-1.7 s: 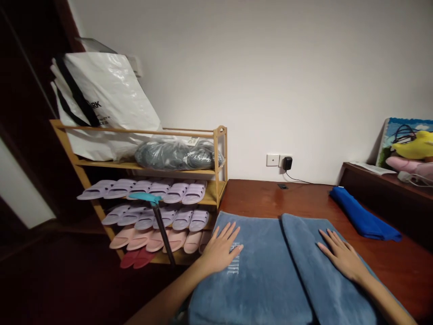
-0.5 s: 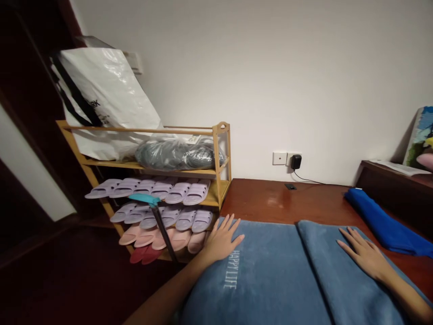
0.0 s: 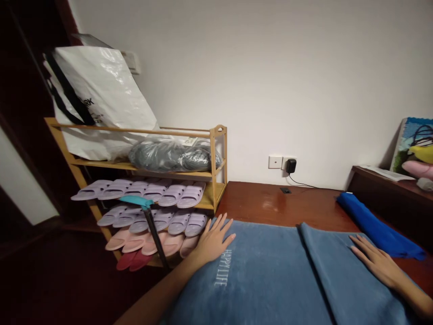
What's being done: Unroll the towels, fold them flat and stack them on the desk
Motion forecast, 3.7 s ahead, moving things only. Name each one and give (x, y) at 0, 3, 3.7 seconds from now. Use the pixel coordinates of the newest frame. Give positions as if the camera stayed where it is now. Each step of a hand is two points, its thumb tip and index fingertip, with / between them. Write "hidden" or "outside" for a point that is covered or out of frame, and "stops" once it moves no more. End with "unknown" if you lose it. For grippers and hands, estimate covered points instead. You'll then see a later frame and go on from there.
grey-blue HAPPY LIFE towel: (291, 278) (303, 282) (296, 275)
left hand: (234, 235)/(233, 220) (239, 271)/(244, 245) (240, 224)/(237, 211)
right hand: (353, 252)/(350, 237) (374, 277)/(365, 254) (336, 238)/(340, 226)

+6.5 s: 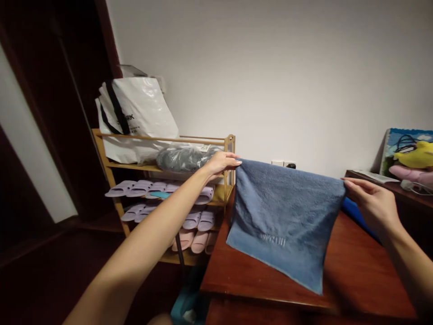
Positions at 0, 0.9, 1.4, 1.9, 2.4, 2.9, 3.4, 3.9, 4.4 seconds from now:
grey-blue HAPPY LIFE towel: (284, 217) (279, 210) (278, 236) (278, 276) (266, 265) (266, 254) stops
left hand: (244, 164)/(242, 160) (231, 155)/(228, 159) (203, 153)/(202, 163) (207, 217)/(208, 223) (238, 212)/(236, 208) (238, 210)/(237, 206) (252, 226)/(249, 215) (254, 261)/(257, 236) (249, 284)/(255, 254)
right hand: (345, 185)/(343, 180) (351, 174)/(355, 172) unknown

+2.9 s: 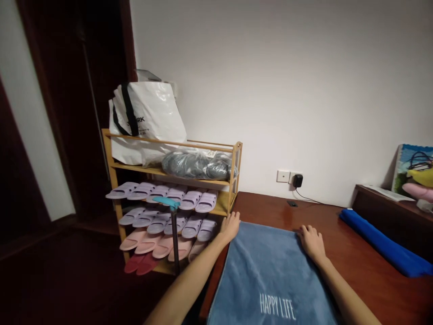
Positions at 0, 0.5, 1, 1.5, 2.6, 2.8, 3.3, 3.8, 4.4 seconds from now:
grey-blue HAPPY LIFE towel: (272, 276) (271, 279) (274, 278) (276, 280) (271, 270) (270, 269) (276, 268) stops
left hand: (243, 223)/(241, 219) (259, 243)/(255, 229) (262, 286)/(265, 256) (257, 316)/(263, 278) (254, 225)/(248, 216) (251, 219)/(247, 212) (262, 251)/(258, 234) (260, 287)/(260, 258) unknown
right hand: (298, 234)/(299, 231) (281, 243)/(286, 231) (291, 290)/(291, 261) (297, 309)/(297, 275) (283, 233)/(286, 224) (284, 229)/(288, 220) (282, 255)/(287, 239) (291, 290)/(293, 260) unknown

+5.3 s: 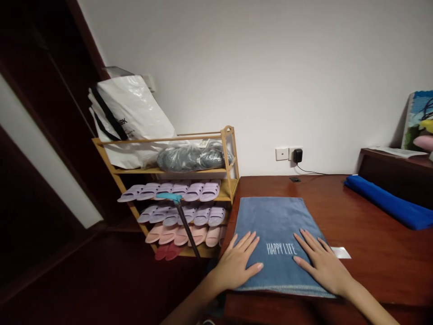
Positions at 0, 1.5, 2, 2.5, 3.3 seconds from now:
grey-blue HAPPY LIFE towel: (279, 240) (276, 237) (278, 233) (280, 230) (268, 204)
left hand: (260, 267)/(261, 239) (257, 263)/(261, 237) (256, 263)/(261, 236) (257, 264)/(261, 236) (262, 220)/(259, 208)
right hand: (297, 261)/(294, 235) (298, 260)/(295, 236) (304, 262)/(298, 236) (305, 262)/(298, 237) (276, 226)/(276, 212)

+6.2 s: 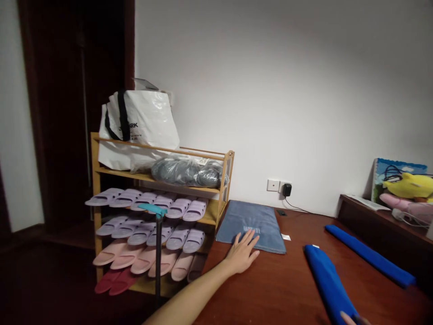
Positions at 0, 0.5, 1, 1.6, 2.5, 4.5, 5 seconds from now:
bright blue towel: hidden hidden (304, 284) (270, 301) (259, 311) (288, 307) (296, 305)
left hand: (258, 252)/(260, 236) (248, 296)/(255, 266) outside/(268, 297) (262, 295)/(265, 275) (254, 301)/(255, 285) (215, 280)/(220, 260) (215, 257)/(204, 266)

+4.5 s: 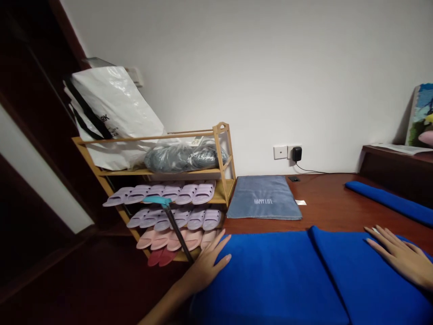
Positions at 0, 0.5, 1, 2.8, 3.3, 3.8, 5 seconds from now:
bright blue towel: (308, 277) (313, 275) (309, 258) (314, 254) (317, 255) (315, 257) (308, 235)
left hand: (228, 257)/(230, 237) (225, 235)/(216, 245) (222, 213)/(219, 217) (231, 269)/(234, 245) (230, 272)/(234, 246) (230, 257)/(231, 235) (251, 202)/(248, 196)
right hand: (373, 253)/(363, 236) (404, 238)/(413, 240) (403, 215)/(410, 216) unknown

